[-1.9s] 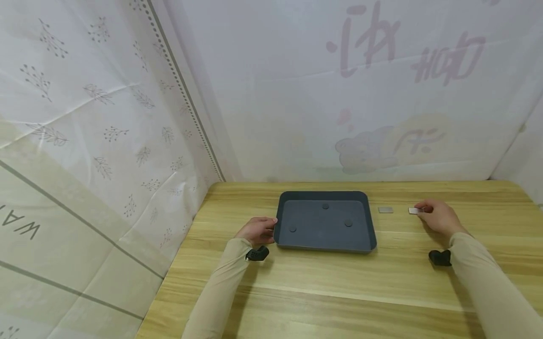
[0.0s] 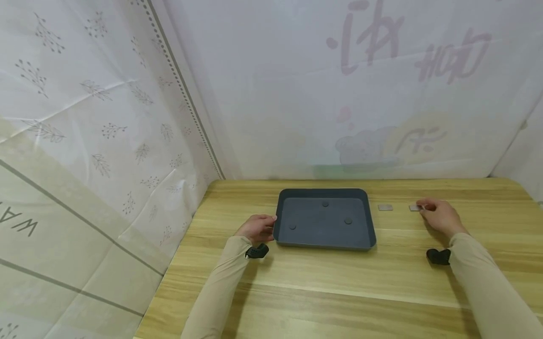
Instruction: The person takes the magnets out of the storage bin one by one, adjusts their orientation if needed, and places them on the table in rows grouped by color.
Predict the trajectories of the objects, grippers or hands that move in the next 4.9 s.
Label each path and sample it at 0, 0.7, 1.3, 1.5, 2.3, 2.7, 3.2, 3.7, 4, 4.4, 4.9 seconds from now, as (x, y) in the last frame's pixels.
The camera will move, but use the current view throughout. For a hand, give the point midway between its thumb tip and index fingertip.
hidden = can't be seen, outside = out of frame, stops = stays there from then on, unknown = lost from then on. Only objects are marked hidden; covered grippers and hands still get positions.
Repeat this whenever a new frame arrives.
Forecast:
right hand: (416, 207) (415, 205) (377, 195) (357, 201) (342, 223) stops

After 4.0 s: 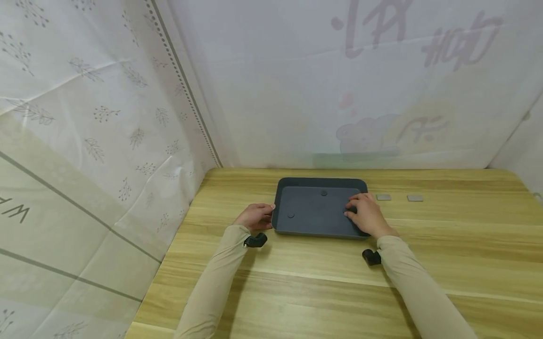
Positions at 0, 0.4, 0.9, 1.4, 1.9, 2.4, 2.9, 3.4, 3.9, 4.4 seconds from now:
black round magnet: (346, 210) (346, 210) (347, 210) (346, 210) (346, 208) (348, 201) (354, 197) (368, 197) (382, 195) (388, 199)
right hand: (341, 212) (341, 212) (342, 213) (342, 214) (340, 209) (342, 203) (348, 198) (362, 197) (376, 196) (383, 199)

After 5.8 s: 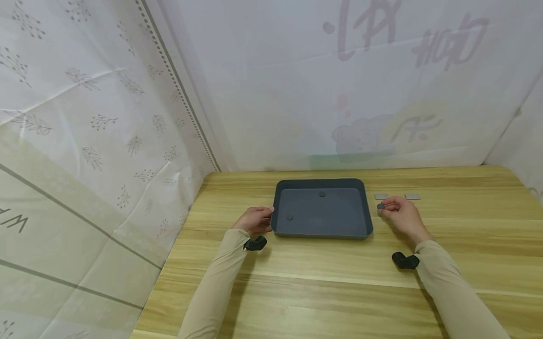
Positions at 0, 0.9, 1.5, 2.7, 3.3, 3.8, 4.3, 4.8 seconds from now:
right hand: (375, 208) (375, 210) (375, 210) (375, 211) (375, 210) (371, 196) (338, 198) (304, 213)

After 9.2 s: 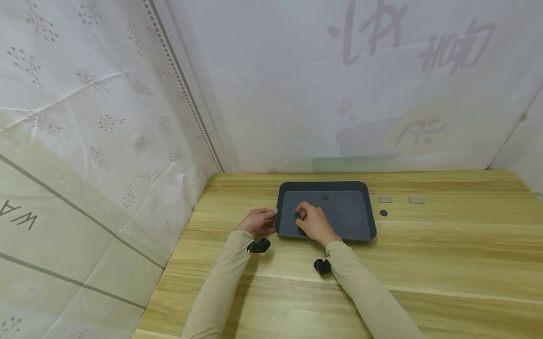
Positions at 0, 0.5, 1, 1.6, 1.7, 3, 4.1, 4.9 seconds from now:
black round magnet: (297, 216) (298, 216) (300, 213) (306, 207) (309, 207) (339, 196) (388, 190) (401, 197)
right hand: (289, 217) (289, 217) (291, 215) (298, 208) (300, 208) (331, 196) (379, 190) (394, 197)

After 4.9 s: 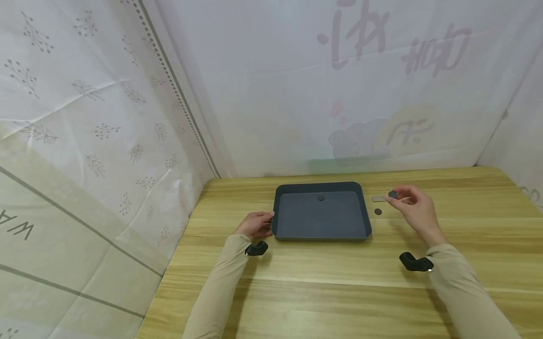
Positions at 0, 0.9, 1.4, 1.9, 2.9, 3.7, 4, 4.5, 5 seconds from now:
black round magnet: (393, 195) (394, 203) (393, 209) stops
right hand: (386, 195) (389, 203) (386, 210) stops

